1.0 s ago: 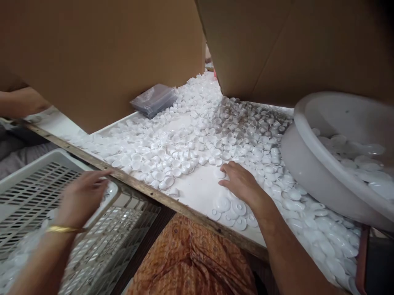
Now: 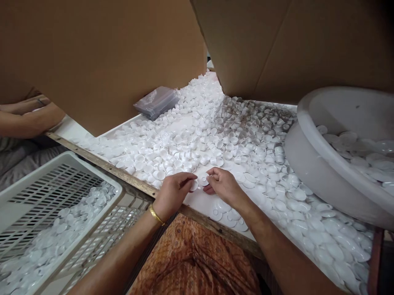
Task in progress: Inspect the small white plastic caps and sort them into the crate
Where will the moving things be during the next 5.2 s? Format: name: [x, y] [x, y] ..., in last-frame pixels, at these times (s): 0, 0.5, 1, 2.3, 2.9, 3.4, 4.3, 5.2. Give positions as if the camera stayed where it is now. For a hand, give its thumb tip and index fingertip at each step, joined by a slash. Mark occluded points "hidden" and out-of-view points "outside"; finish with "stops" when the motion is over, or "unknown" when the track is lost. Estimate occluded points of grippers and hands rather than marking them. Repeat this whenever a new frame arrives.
white plastic cap: [193, 185] [202, 178] [200, 169] hidden hidden hidden hidden hidden
clear plastic disc: [204, 180] [204, 178] [201, 169] hidden hidden hidden hidden hidden
left hand: [192, 180]/[198, 180] [196, 175]/[200, 177] [201, 173]/[200, 160] [137, 172]/[141, 167] [200, 162]/[205, 154] [205, 171]/[208, 169] [207, 169]/[211, 166] unknown
right hand: [207, 178]/[205, 176] [206, 176]/[204, 175] [202, 176]/[199, 167] [228, 168]/[229, 163] [219, 176]/[220, 166] [211, 176]/[206, 160] [212, 172]/[202, 160] [238, 182]/[234, 174]

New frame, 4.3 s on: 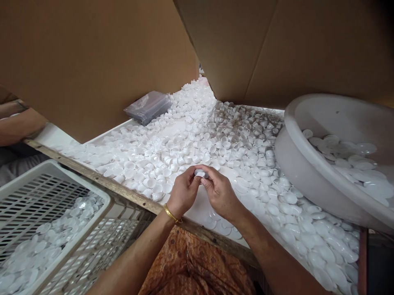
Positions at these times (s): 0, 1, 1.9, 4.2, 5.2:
right hand: [205, 180]/[194, 167] [231, 187]/[228, 179] [206, 180]/[203, 176] [222, 178]/[221, 174] [209, 180]/[209, 179]

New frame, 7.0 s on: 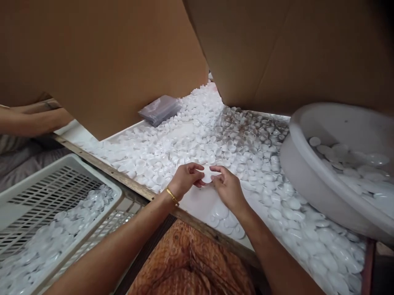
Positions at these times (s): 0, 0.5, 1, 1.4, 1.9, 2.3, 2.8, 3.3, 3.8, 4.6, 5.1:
white plastic cap: [207, 174] [208, 181] [208, 182] [209, 179] [208, 186] [199, 194] stops
left hand: [205, 174]/[203, 170] [205, 179]/[204, 177] [207, 179]/[205, 178] [210, 180]/[207, 177] [209, 186]/[208, 180] [188, 169]/[188, 166] [206, 170]/[212, 169] [206, 177]/[208, 175] [203, 179]/[204, 179] [210, 180]/[204, 179] [214, 173]/[212, 167]
right hand: [212, 175]/[209, 169] [210, 179]/[207, 176] [208, 179]/[207, 177] [208, 179]/[209, 179] [211, 178]/[212, 175] [224, 219]/[219, 203] [227, 180]/[223, 183] [224, 177]/[222, 175] [208, 187]/[205, 183] [210, 187]/[205, 182] [233, 183]/[230, 179]

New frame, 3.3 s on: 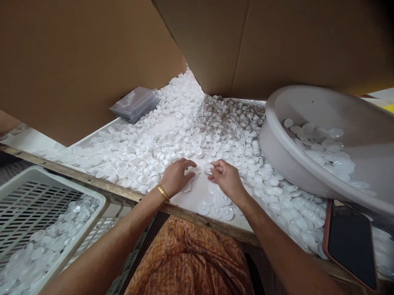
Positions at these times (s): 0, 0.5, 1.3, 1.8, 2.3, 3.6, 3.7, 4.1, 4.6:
white plastic cap: [193, 170] [192, 174] [193, 172] hidden hidden [182, 187] stops
left hand: [193, 170]/[195, 168] [191, 173]/[192, 173] [198, 172]/[191, 172] [201, 165]/[199, 159] [202, 170]/[202, 166] [203, 170]/[199, 172] [202, 170]/[199, 171] [201, 170]/[197, 171] [200, 179]/[203, 171]
right hand: [211, 167]/[208, 166] [196, 180]/[193, 176] [198, 179]/[193, 175] [220, 172]/[217, 168] [226, 185]/[222, 177] [203, 169]/[204, 169] [203, 169]/[204, 169] [204, 169]/[204, 170] [220, 166]/[217, 162]

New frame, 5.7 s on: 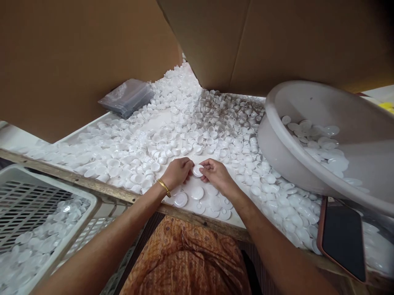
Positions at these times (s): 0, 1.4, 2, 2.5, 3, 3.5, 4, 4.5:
white plastic cap: [180, 198] [180, 198] [190, 186] [123, 197] hidden hidden hidden hidden
white plastic cap: [177, 189] [177, 189] [182, 189] [98, 205] hidden hidden hidden hidden
white plastic cap: [196, 192] [196, 192] [196, 184] [133, 195] hidden hidden hidden hidden
white plastic cap: [198, 170] [195, 177] [192, 182] [122, 190] hidden hidden hidden hidden
left hand: [193, 164]/[193, 171] [192, 170]/[189, 173] [189, 191]/[184, 184] [116, 189]/[114, 189] outside [155, 170]/[157, 157] [176, 174]/[173, 170] [173, 177]/[173, 177]
right hand: [200, 169]/[200, 167] [199, 173]/[203, 169] [192, 186]/[189, 177] [122, 190]/[129, 179] [17, 218]/[28, 211] [183, 164]/[180, 154] [193, 162]/[188, 163] [195, 165]/[194, 170]

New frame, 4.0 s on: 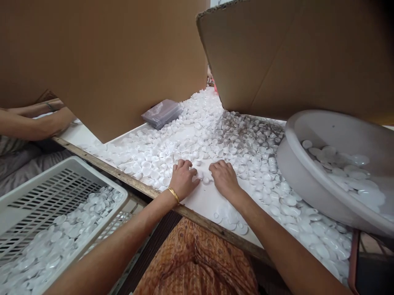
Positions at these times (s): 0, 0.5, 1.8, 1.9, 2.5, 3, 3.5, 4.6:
left hand: [199, 180]/[196, 177] [197, 182]/[196, 183] [213, 168]/[212, 170] [212, 166]/[212, 168] [190, 171]/[193, 167] [199, 177]/[199, 170] [199, 172]/[198, 168] [204, 167]/[204, 166]
right hand: [214, 172]/[210, 173] [217, 174]/[215, 180] [227, 173]/[221, 166] [225, 175]/[219, 167] [223, 178]/[220, 170] [204, 173]/[203, 170] [207, 171]/[205, 166] [236, 203]/[232, 197]

